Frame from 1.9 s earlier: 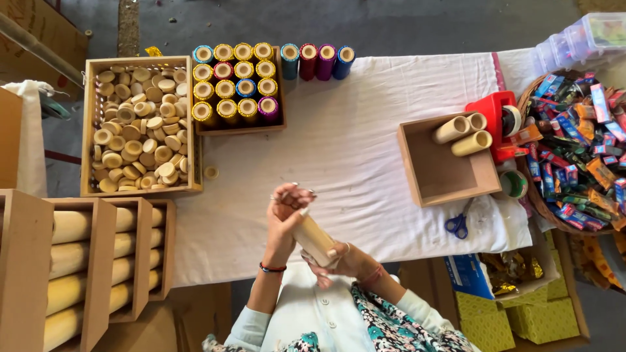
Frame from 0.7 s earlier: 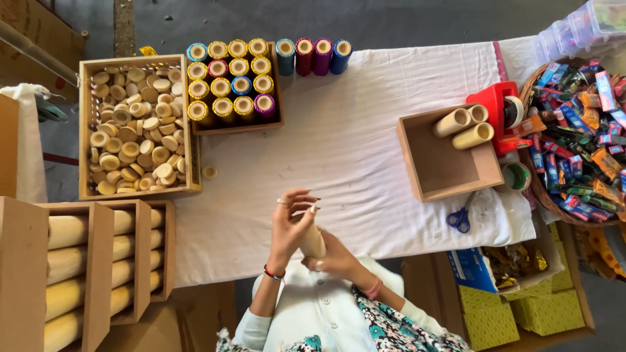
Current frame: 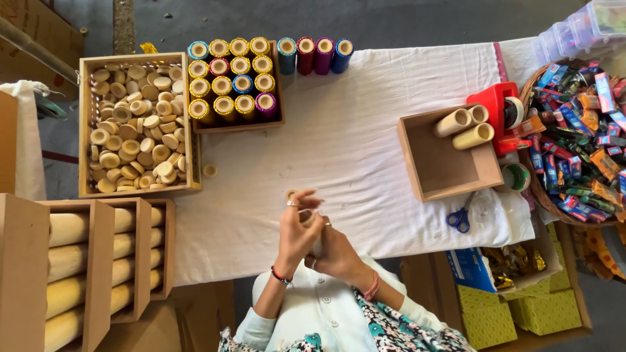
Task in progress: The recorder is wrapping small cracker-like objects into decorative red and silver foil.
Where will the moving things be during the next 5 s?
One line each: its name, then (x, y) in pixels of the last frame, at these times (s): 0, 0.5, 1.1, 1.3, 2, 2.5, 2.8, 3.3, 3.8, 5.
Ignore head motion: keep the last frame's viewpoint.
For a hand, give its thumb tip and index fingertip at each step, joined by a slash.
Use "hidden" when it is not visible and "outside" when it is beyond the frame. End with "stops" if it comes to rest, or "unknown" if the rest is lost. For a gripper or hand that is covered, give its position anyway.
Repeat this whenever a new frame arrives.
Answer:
bamboo tube: (314, 240) (312, 221) (331, 208) (331, 219) (330, 213) (336, 213) (325, 217) (319, 221) (313, 220) (310, 188)
white tissue: hidden hidden (353, 198) (336, 207) (343, 200) (344, 193) (344, 192) (338, 198) (344, 184) (344, 223)
left hand: (312, 212)/(307, 191) (328, 215)/(298, 201) (332, 219)/(316, 195) (346, 235)/(328, 199) (339, 229)/(342, 215) (346, 236)/(341, 212) (315, 227)/(341, 217) (306, 225)/(339, 219) (308, 217)/(331, 211) (320, 194)/(304, 178)
right hand: (306, 261)/(306, 234) (333, 203)/(307, 210) (352, 196)/(344, 178) (336, 207)/(337, 187) (337, 201)/(345, 188) (341, 194)/(349, 184) (344, 194)/(348, 187) (341, 199)/(339, 192) (356, 189)/(350, 182) (353, 222)/(348, 217)

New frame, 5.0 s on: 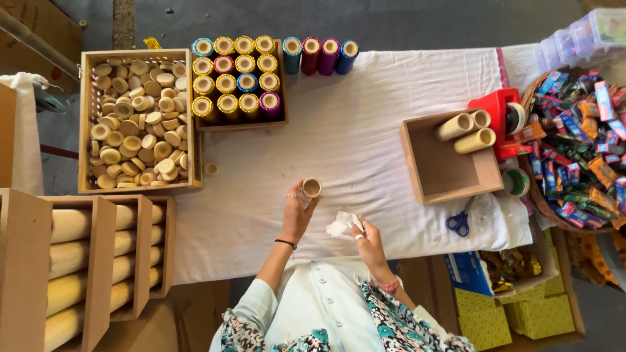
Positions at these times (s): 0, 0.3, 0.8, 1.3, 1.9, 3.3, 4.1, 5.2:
white tissue: (343, 226) (350, 234) (398, 181) (358, 153) (314, 236) hidden hidden hidden
left hand: (319, 196)/(304, 179) (315, 214)/(291, 188) (284, 240)/(261, 228) (276, 294)/(261, 289) outside unknown
right hand: (351, 226)/(346, 220) (357, 233)/(351, 227) (401, 190)/(404, 169) (358, 173)/(363, 153) (250, 309)/(239, 311) outside outside outside

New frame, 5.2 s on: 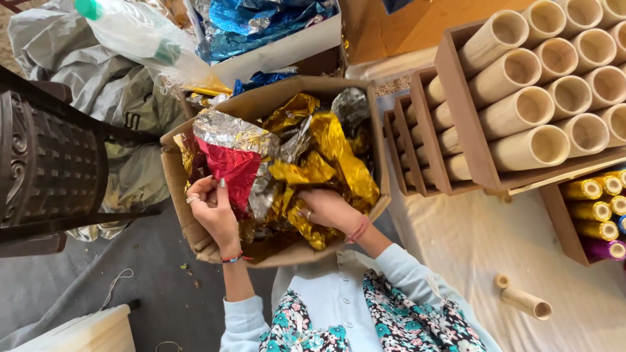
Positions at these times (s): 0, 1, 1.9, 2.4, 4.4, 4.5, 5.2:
red and silver foil sheet: (235, 161) (309, 179) (312, 194) (320, 210) outside outside (467, 246)
left hand: (221, 182)/(210, 181) (284, 153)/(278, 141) (280, 205)/(279, 194) (288, 159)/(290, 153) unknown
right hand: (303, 213)/(305, 202) (331, 186)/(326, 173) (338, 188)/(334, 178) (350, 204)/(344, 190) outside (552, 351)/(557, 351) (445, 303)/(450, 294)

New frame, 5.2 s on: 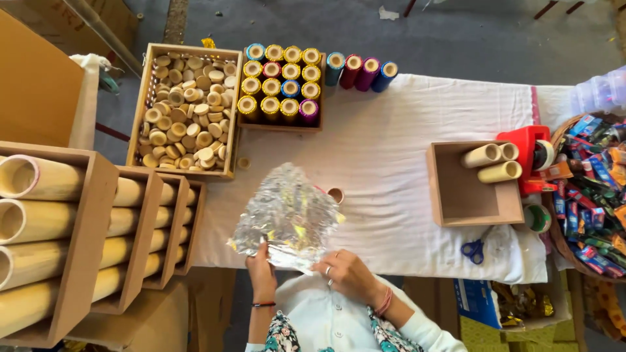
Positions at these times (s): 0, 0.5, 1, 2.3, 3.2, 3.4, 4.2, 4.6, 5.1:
bamboo tube: (335, 197) (341, 198) (444, 216) (360, 189) (351, 190) (349, 199) hidden hidden hidden
red and silver foil sheet: (288, 219) (282, 225) (385, 181) (352, 203) (348, 206) (347, 207) (346, 221) stops
left hand: (264, 240)/(267, 239) (270, 241)/(275, 240) (349, 195)/(351, 194) (315, 233)/(317, 230) (343, 233)/(341, 204) (337, 237)/(327, 199) (331, 240)/(336, 230) (328, 228)/(329, 220) (323, 221)/(321, 216)
right hand: (325, 269)/(316, 264) (337, 209)/(345, 188) (451, 229)/(448, 221) (360, 202)/(372, 182) (356, 206)/(364, 185) (355, 214)/(359, 191) (356, 236)/(356, 225) (357, 231)/(356, 220) (362, 225)/(361, 220)

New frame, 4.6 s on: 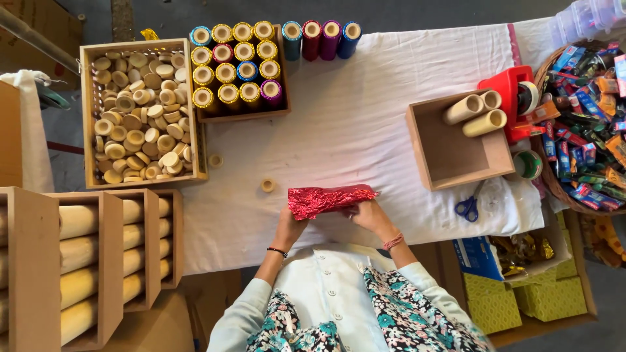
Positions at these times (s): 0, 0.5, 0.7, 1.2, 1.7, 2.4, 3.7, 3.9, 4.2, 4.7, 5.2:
left hand: (313, 214)/(312, 206) (308, 207)/(305, 203) (308, 205)/(304, 201) (299, 205)/(296, 193) (312, 229)/(314, 224) (322, 216)/(326, 207) (318, 210)/(324, 199) (318, 209)/(325, 192) (318, 209)/(324, 192) (318, 208)/(325, 195) (316, 212)/(321, 205)
right hand: (343, 213)/(341, 201) (349, 204)/(347, 200) (347, 203)/(347, 200) (349, 200)/(348, 194) (354, 199)/(348, 192) (352, 196)/(350, 191) (346, 192)/(337, 177) (344, 188)/(338, 181) (346, 191)/(339, 183) (338, 195)/(336, 188) (342, 215)/(334, 203)

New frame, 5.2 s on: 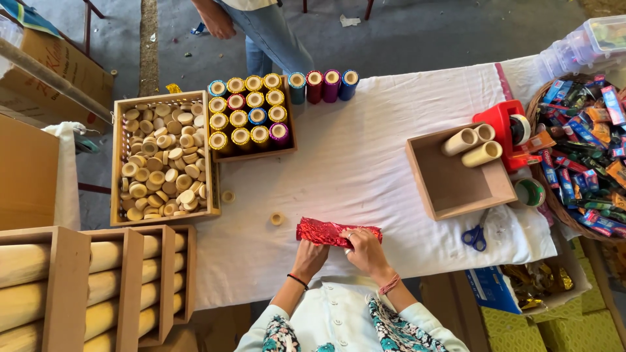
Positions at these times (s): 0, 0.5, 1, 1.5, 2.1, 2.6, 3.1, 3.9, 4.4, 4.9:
beige cloth rag: hidden hidden hidden hidden (321, 190) (321, 190) (319, 195) (190, 204) (197, 203) (197, 200)
left hand: (326, 245)/(331, 238) (329, 246)/(329, 241) (323, 239)/(331, 224) stops
right hand: (351, 247)/(343, 235) (351, 244)/(338, 227) (348, 242)/(336, 228) (352, 232)/(339, 223) (349, 238)/(338, 221) (335, 201)/(335, 173) (324, 198)/(320, 187) (217, 238)/(205, 209) (218, 220)/(206, 204) (279, 201)/(267, 178)

